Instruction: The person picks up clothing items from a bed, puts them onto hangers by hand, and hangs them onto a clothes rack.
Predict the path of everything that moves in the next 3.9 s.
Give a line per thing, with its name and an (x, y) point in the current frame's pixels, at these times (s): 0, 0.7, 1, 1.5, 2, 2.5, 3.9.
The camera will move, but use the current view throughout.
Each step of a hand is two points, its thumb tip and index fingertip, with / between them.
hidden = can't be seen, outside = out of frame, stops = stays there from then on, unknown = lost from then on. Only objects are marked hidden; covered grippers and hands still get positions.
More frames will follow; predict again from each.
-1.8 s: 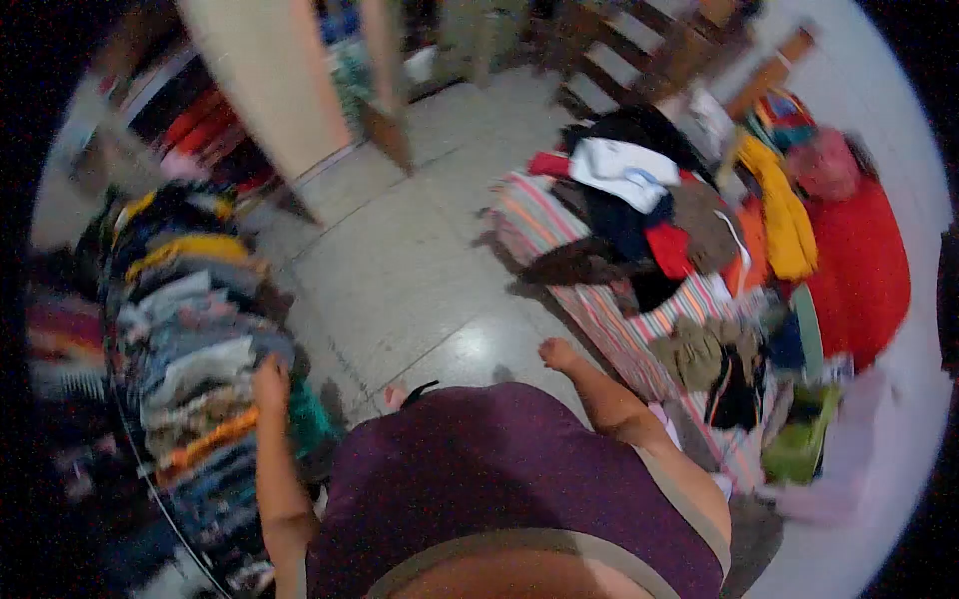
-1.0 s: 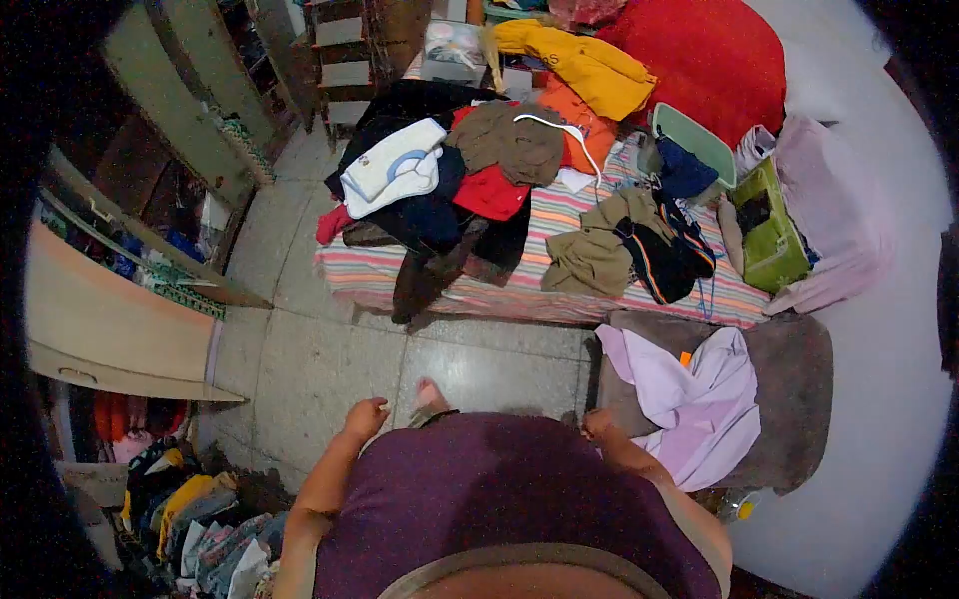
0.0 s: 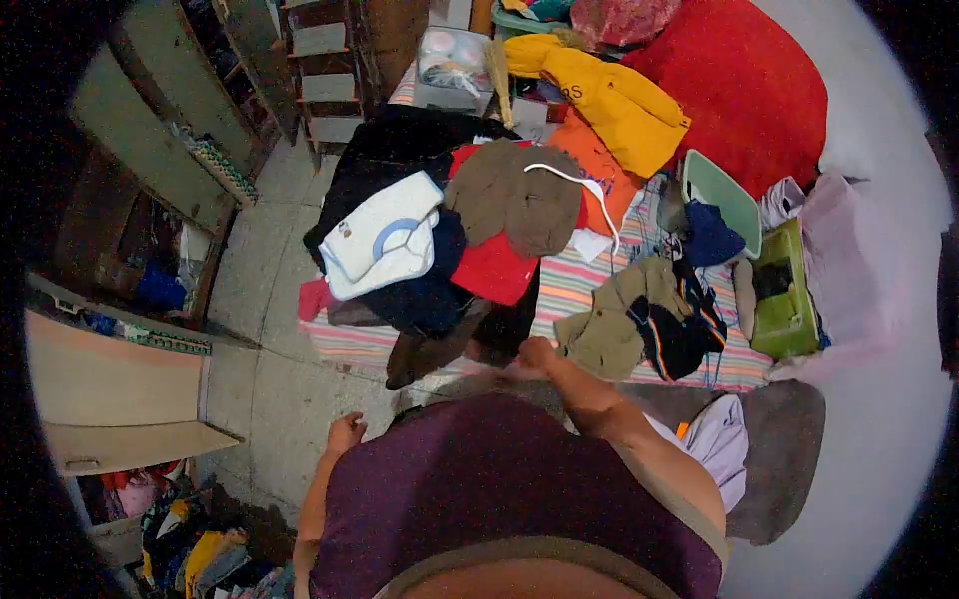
brown shorts on purple hanger: (514, 196) (514, 196) (514, 196) (514, 196) (508, 205) (513, 177) (365, 478)
white plastic hanger: (589, 187) (589, 187) (564, 172) (555, 256) stops
left hand: (363, 426)/(359, 417) (426, 360)/(416, 356) (433, 372)/(422, 368) (434, 366)/(425, 363) (437, 369)/(427, 366) (435, 368)/(425, 363) outside/(312, 598)
right hand: (526, 365)/(528, 357) (564, 247)/(570, 246) (568, 174)/(572, 175) (566, 200)/(566, 194) (561, 167)/(564, 167) (557, 130)/(552, 133) (316, 394)/(319, 395)

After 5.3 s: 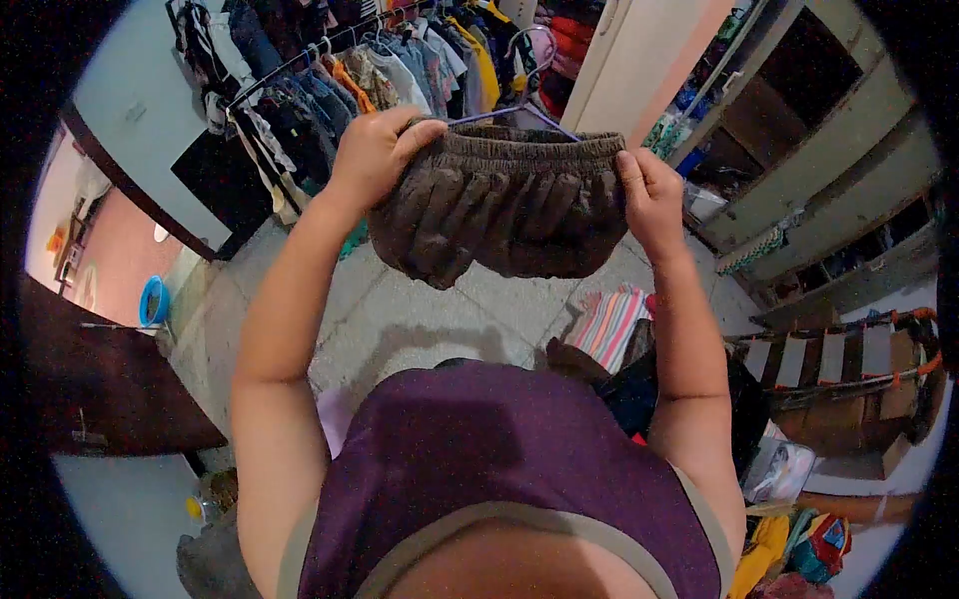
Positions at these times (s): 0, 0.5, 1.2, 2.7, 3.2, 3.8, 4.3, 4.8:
brown shorts on purple hanger: (499, 202) (499, 257) (629, 156) (480, 191) (401, 198) (398, 181) (356, 173) (334, 170)
left hand: (439, 125)/(425, 130) (463, 145)/(453, 125) (400, 315)/(404, 294) (351, 219)/(358, 212) (303, 255)/(311, 250) (283, 195)/(289, 196) (260, 129)/(258, 121) (261, 122)/(261, 108)
right hand: (620, 157)/(623, 166) (553, 210)/(556, 218) (610, 59)/(598, 67) (418, 90)/(421, 100) (358, 122)/(364, 133) (363, 125)/(361, 122) (314, 120)/(304, 114) (293, 116)/(289, 110)

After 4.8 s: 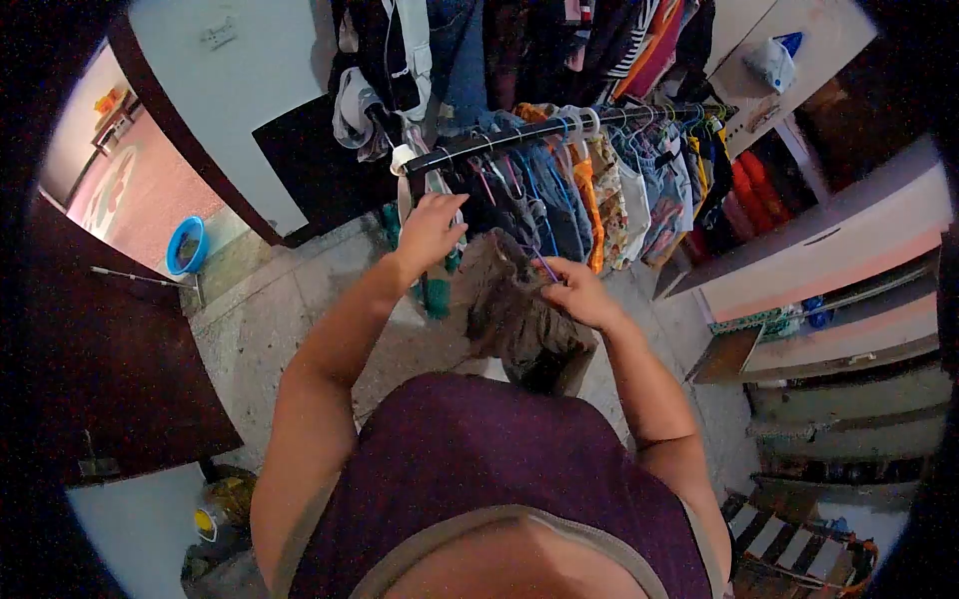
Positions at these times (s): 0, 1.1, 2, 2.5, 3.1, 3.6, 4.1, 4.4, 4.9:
brown shorts on purple hanger: (521, 311) (480, 266) (485, 243) (462, 244) stops
left hand: (462, 226)/(467, 195) (444, 230)/(445, 222) (451, 228)/(444, 224) (467, 243)/(476, 229) (621, 511)/(632, 509) (624, 575)/(630, 576) (680, 560)/(683, 561) (684, 541)/(686, 542) (697, 560)/(699, 560)
right hand: (547, 291)/(536, 264) (479, 206)/(486, 197) (501, 202)/(504, 184) (525, 323)/(531, 299) (526, 550)/(531, 547) (520, 576)/(517, 576) (599, 583)/(593, 582) (619, 573)/(612, 573) (662, 584)/(658, 580)

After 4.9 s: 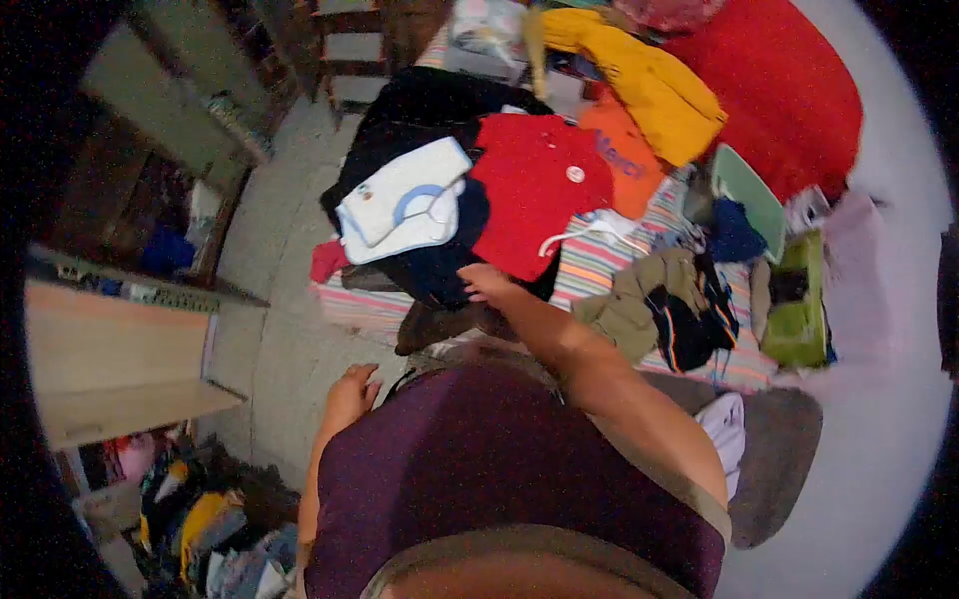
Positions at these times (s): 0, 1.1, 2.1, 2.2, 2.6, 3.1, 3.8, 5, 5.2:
navy shorts on pink hanger: (437, 262) (437, 262) (437, 262) (437, 262) (407, 205) (346, 90) (280, 172) (315, 238) (345, 255)
white cloth with blue trim: (403, 199) (404, 191) (456, 102) stops
left hand: (376, 383)/(374, 366) (412, 326)/(405, 314) (416, 325)/(410, 314) (416, 323)/(408, 312) (410, 326)/(401, 317) (328, 253)/(308, 250) (211, 292)/(214, 273) (258, 232)/(215, 221) (252, 254)/(237, 236)
right hand: (458, 275)/(458, 273) (431, 195)/(427, 195) (468, 144)/(470, 149) (468, 180)/(470, 180) (439, 171)/(436, 171) (405, 54)/(385, 65) (370, 25)/(357, 32) (314, 219)/(312, 209) (327, 219)/(328, 211)

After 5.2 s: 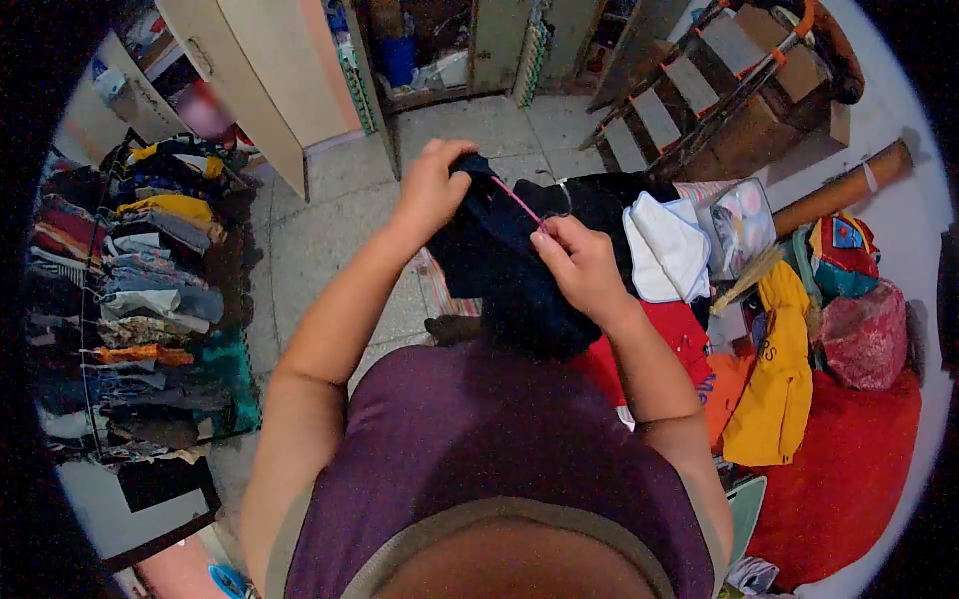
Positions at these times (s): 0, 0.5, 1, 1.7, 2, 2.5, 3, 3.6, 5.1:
navy shorts on pink hanger: (509, 262) (517, 262) (522, 236) (504, 217) (490, 156) (332, 183) (138, 369) (132, 403) (118, 300)
left hand: (462, 173)/(469, 148) (460, 171)/(459, 178) (443, 158)/(454, 157) (394, 137)/(402, 140) (389, 214)/(389, 193) (228, 264)/(239, 256) (129, 439)/(108, 427) (253, 469)/(249, 462) (109, 430)/(108, 435)
right hand: (538, 239)/(544, 233) (570, 212)/(565, 205) (606, 172)/(605, 186) (601, 167)/(592, 164) (631, 95)/(620, 82) (488, 73)/(487, 69) (120, 386)/(119, 356) (108, 400)/(106, 382) (109, 259)/(111, 251)

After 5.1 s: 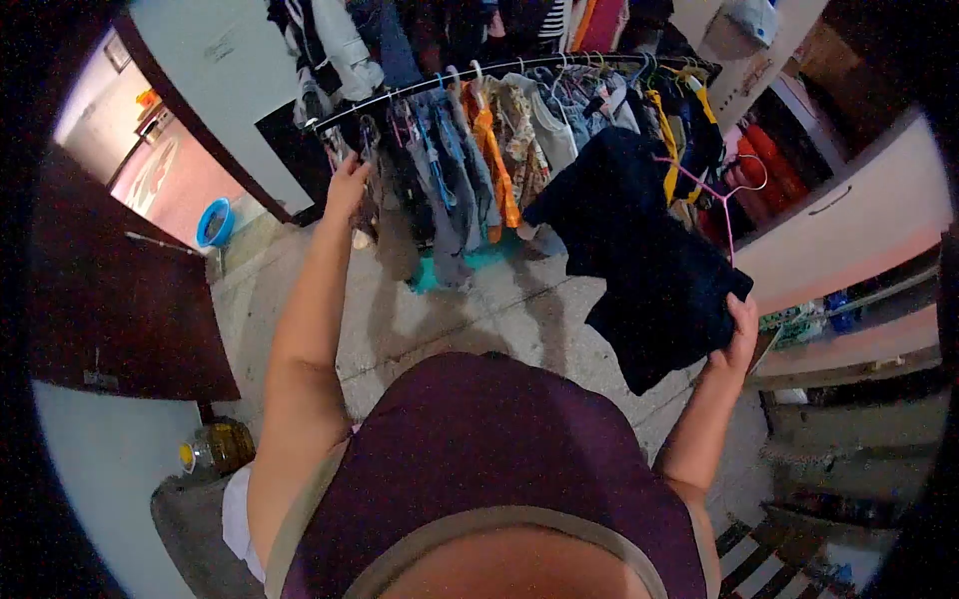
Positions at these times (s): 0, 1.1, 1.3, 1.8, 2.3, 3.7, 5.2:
navy shorts on pink hanger: (641, 258) (384, 184) (373, 184) (362, 198) (386, 190) hidden hidden
left hand: (370, 162)/(357, 149) (348, 129)/(360, 127) (349, 135)/(355, 136) (369, 174)/(372, 163) (372, 165)/(367, 154) (551, 441)/(570, 432) (574, 597)/(578, 590)
right hand: (731, 296)/(727, 270) (403, 166)/(416, 163) (372, 162)/(385, 159) (359, 205)/(362, 199) (409, 220)/(416, 215) (397, 558)/(393, 558) outside

